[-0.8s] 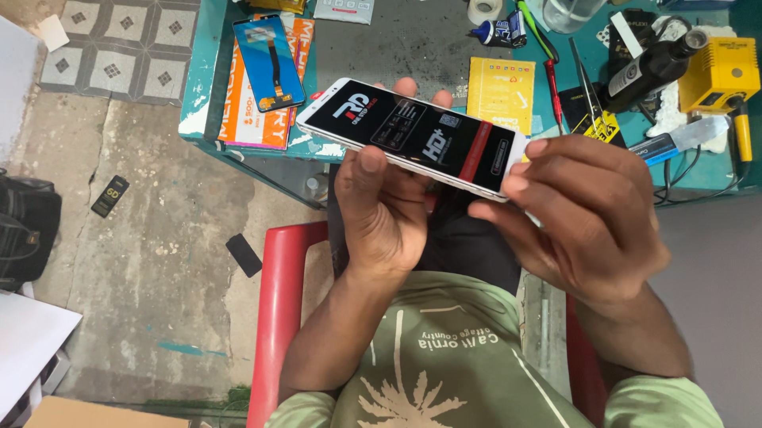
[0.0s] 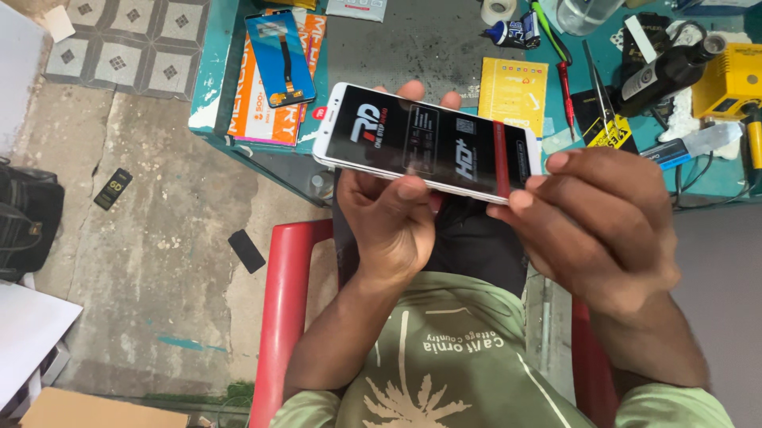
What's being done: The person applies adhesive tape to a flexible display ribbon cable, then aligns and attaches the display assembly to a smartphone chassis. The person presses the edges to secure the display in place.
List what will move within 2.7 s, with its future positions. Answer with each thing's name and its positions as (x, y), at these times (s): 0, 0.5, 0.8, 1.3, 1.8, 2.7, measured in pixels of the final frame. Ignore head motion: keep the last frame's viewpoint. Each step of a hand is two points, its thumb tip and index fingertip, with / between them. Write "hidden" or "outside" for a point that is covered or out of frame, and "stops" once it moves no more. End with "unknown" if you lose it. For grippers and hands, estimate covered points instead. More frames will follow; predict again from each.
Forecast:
white smartphone with printed black screen film: (426, 145) (432, 146) (432, 151) (437, 167) (438, 182) (456, 324)
left hand: (414, 177)/(388, 101) (441, 194)/(382, 106) (460, 198)/(371, 118) (375, 166)/(406, 125) (480, 238)/(392, 153) (421, 358)/(488, 298)
right hand: (499, 198)/(517, 195) (494, 196)/(519, 195) (437, 251)/(455, 245) (423, 246)/(429, 237) (432, 250)/(444, 276) (486, 285)/(478, 277)

